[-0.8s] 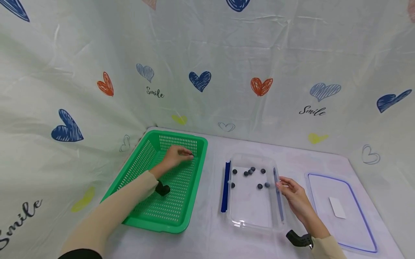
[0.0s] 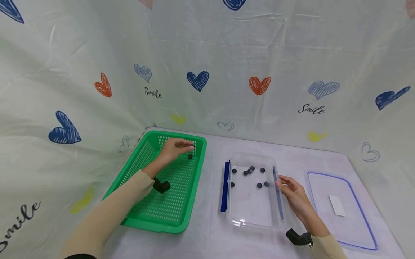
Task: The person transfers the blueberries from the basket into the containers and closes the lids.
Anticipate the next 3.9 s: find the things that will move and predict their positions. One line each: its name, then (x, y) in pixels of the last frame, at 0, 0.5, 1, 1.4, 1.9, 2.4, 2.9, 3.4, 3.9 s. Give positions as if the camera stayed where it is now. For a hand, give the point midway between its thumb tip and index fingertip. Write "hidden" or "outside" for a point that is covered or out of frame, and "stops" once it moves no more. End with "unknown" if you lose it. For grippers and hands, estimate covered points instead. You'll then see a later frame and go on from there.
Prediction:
dark blueberry: (194, 146) (203, 144) (216, 147) (224, 147) (233, 148) (238, 153) (244, 160) (247, 168) (250, 171)
left hand: (190, 147) (198, 145) (212, 146) (220, 147) (229, 148) (235, 153) (242, 161) (245, 169) (246, 175)

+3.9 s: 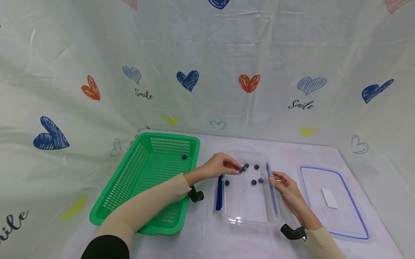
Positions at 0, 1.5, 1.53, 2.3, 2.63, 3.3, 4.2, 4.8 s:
left hand: (239, 172) (231, 161) (231, 160) (206, 143) (198, 141) (185, 143) (177, 151) (180, 156)

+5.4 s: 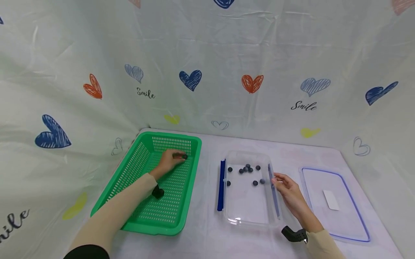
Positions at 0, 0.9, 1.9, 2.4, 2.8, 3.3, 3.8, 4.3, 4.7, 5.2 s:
dark blueberry: (185, 157) (185, 157) (186, 157) (185, 155) (184, 154) (184, 150) (184, 145) (189, 143) (197, 143) (207, 145)
left hand: (182, 158) (183, 158) (183, 157) (183, 157) (181, 155) (180, 152) (181, 147) (186, 145) (193, 144) (204, 147)

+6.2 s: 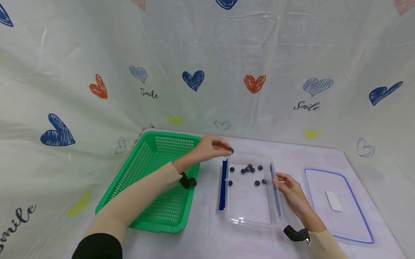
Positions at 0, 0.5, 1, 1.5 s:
dark blueberry: (231, 150) (241, 159) (242, 185) (242, 185)
left hand: (228, 152) (239, 161) (240, 162) (235, 156)

